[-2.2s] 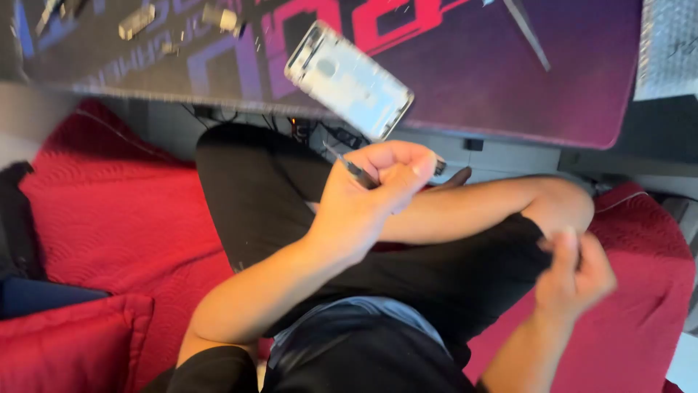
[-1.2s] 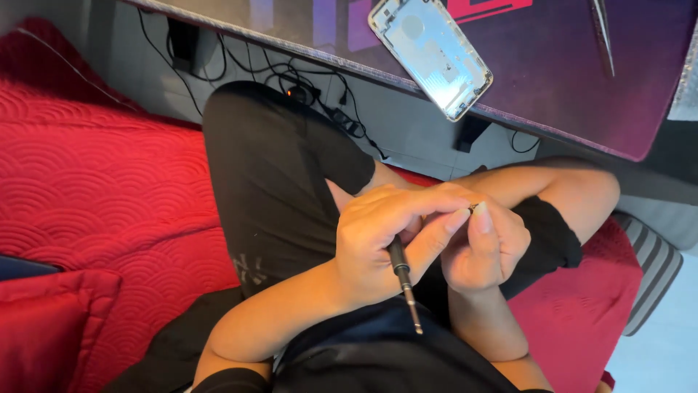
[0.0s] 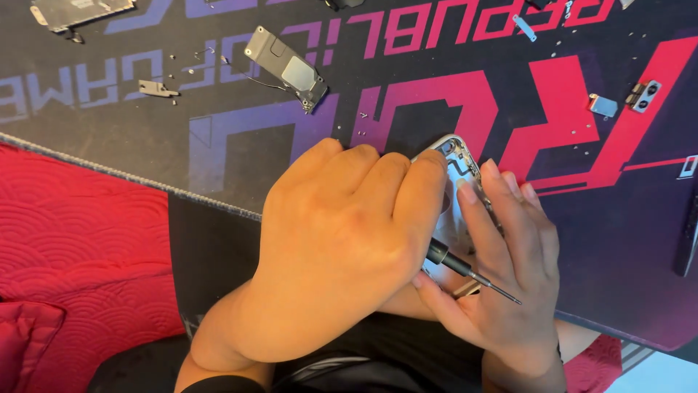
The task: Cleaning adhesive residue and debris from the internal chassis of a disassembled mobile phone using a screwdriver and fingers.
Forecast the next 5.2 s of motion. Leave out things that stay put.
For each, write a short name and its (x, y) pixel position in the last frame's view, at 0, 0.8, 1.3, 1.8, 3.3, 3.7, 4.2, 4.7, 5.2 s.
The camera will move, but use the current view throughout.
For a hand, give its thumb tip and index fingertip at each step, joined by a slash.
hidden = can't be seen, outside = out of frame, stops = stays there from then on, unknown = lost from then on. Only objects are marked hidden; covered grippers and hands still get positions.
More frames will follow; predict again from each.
silver phone chassis: (453, 215) (449, 215) (450, 216) (439, 221) (520, 258) (509, 250) stops
black precision screwdriver: (436, 251) (397, 272) (422, 264) (421, 264) (477, 273) (513, 239) (655, 90) (649, 79) (533, 320)
left hand: (398, 155)/(405, 196) (396, 189)/(420, 166) (416, 182)/(423, 163) (448, 195)/(431, 168) (479, 257)/(516, 255) (570, 213)/(557, 185) (694, 95)/outside (684, 86)/outside (571, 329)/(569, 304)
right hand: (420, 268)/(471, 192) (414, 268)/(454, 189) (415, 288)/(454, 192) (424, 282)/(457, 186) (463, 279)/(610, 227) (529, 303)/(668, 220) (623, 248)/(617, 296) (621, 244)/(607, 283) (561, 245)/(599, 231)

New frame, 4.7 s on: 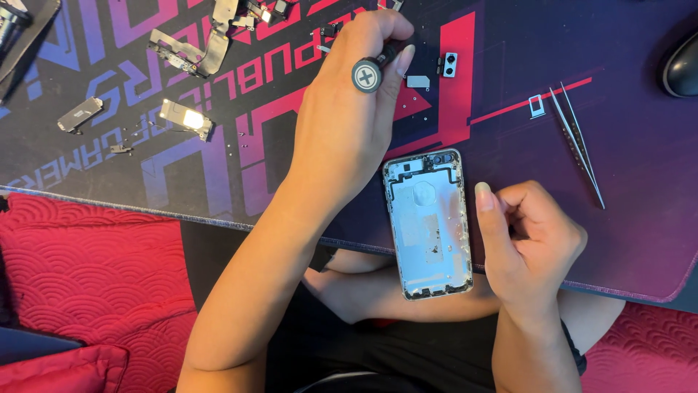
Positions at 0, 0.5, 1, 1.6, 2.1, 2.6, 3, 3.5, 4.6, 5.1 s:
black precision screwdriver: (381, 60) (391, 257) (423, 258) (426, 253) (418, 253) (409, 259) (411, 256) (387, 256) (396, 199) (397, 197)
left hand: (402, 57)/(406, 39) (420, 258)/(425, 241) (420, 244)/(446, 243) (423, 243)/(448, 242) (445, 241)/(439, 232) (438, 253)/(437, 239) (440, 248)/(438, 234) (426, 266)/(412, 235) (419, 181)/(417, 172) (415, 177)/(411, 173)
right hand: (487, 187)/(496, 226) (441, 201)/(463, 181) (454, 190)/(472, 183) (471, 186)/(473, 185) (460, 190)/(470, 189) (460, 190)/(466, 189) (459, 191)/(467, 190) (470, 189)/(478, 174) (432, 199)/(437, 167) (434, 198)/(437, 165)

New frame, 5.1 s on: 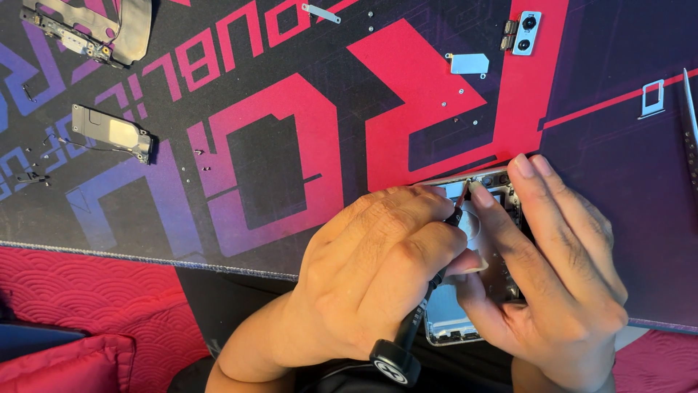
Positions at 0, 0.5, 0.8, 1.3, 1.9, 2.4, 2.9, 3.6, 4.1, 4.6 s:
black precision screwdriver: (431, 282) (371, 297) (362, 292) (358, 294) (353, 297) (353, 292) (353, 297) (408, 336) (435, 338) (429, 339)
left hand: (461, 254)/(453, 238) (422, 303)/(393, 277) (391, 302)/(385, 270) (367, 298)/(385, 272) (365, 295)/(376, 275) (364, 281)/(372, 266) (368, 285)/(374, 272) (451, 343)/(447, 315) (468, 334)/(471, 330) (453, 336)/(465, 327)
right hand: (476, 244)/(480, 191) (457, 250)/(478, 193) (464, 245)/(481, 195) (463, 246)/(481, 196) (460, 246)/(482, 197) (456, 247)/(480, 197) (450, 251)/(479, 197) (479, 266)/(519, 205) (480, 235)/(498, 246) (467, 232)/(499, 239)

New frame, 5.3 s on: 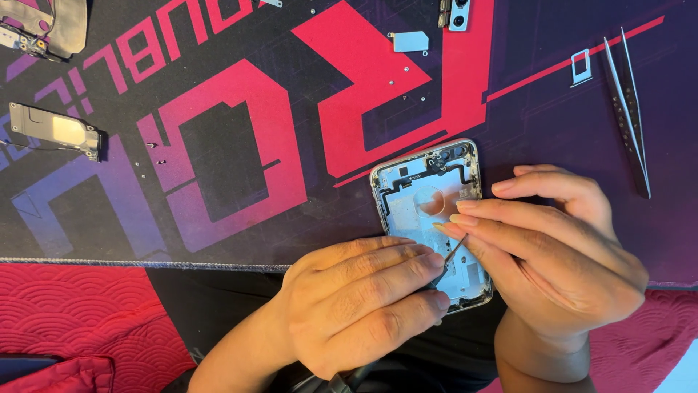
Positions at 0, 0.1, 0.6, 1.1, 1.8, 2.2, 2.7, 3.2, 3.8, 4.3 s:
silver phone chassis: (432, 225) (432, 225) (432, 225) (432, 225) (436, 231) (438, 240) (476, 253) (473, 249) (467, 251) (466, 250)
black precision screwdriver: (404, 312) (403, 313) (403, 313) (386, 321) (369, 309) (337, 329) (393, 319) (394, 309) stops
left hand: (426, 309)/(438, 300) (427, 309)/(438, 301) (422, 312)/(438, 299) (425, 326)/(425, 304) (409, 309)/(399, 274) (373, 340)/(368, 287) (429, 329)/(417, 283) (424, 310)/(416, 275) (422, 314)/(415, 273) (415, 284)/(416, 271)
right hand: (435, 207)/(464, 216) (435, 209)/(463, 217) (431, 210)/(462, 215) (456, 200)/(484, 191) (442, 242)/(461, 158) (410, 256)/(480, 165) (464, 276)/(484, 223) (432, 293)/(450, 252) (462, 205)/(476, 210) (455, 213)/(464, 238)

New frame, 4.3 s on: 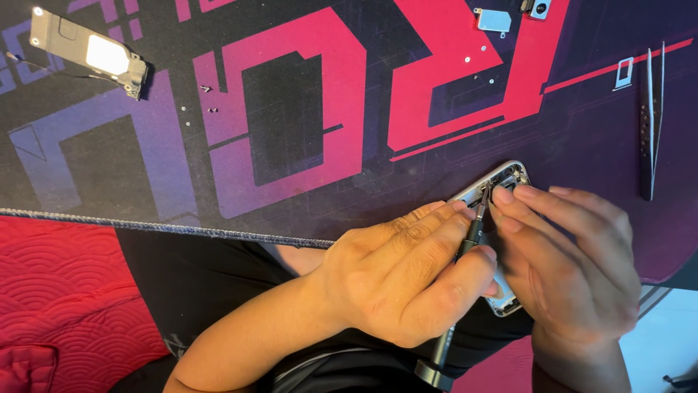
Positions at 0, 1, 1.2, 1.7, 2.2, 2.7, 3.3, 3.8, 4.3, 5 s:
black precision screwdriver: (460, 284) (462, 282) (461, 282) (462, 278) (463, 280) (464, 281) (465, 274) (466, 270) (463, 271) (462, 275)
left hand: (486, 264)/(479, 251) (488, 263)/(481, 251) (486, 260)/(479, 249) (486, 262)/(486, 247) (485, 258)/(485, 247) (480, 249)/(483, 247) (505, 285)/(485, 246) (506, 288)/(484, 249) (486, 259)/(484, 248) (482, 261)/(480, 250)
right hand: (496, 202)/(507, 226) (488, 199)/(531, 230) (491, 191)/(537, 216) (496, 198)/(546, 236) (491, 204)/(539, 238) (515, 235)/(514, 231) (504, 282)/(514, 234) (527, 243)/(535, 237) (544, 253)/(542, 258) (531, 249)/(521, 248)

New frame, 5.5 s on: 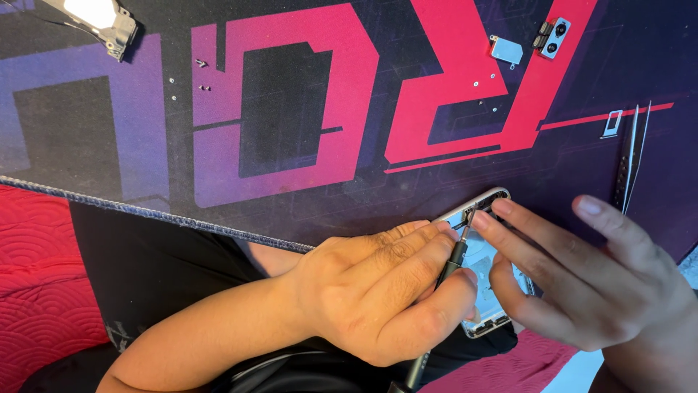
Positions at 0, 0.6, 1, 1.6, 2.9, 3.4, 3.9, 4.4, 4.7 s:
black precision screwdriver: (438, 300) (442, 296) (441, 295) (439, 294) (429, 306) (458, 288) (458, 288) (461, 290) (484, 290)
left hand: (465, 285)/(464, 274) (465, 296)/(462, 277) (458, 289)/(461, 277) (452, 286)/(459, 277) (491, 301)/(461, 260) (512, 293)/(470, 254) (511, 290)/(468, 250) (513, 284)/(466, 250) (535, 284)/(486, 252)
right hand: (503, 277)/(506, 277) (506, 252)/(498, 251) (526, 256)/(535, 277) (529, 282)/(520, 286) (485, 264)/(516, 277) (489, 285)/(518, 286) (487, 287)/(514, 285) (486, 286)/(512, 287) (479, 297)/(511, 281)

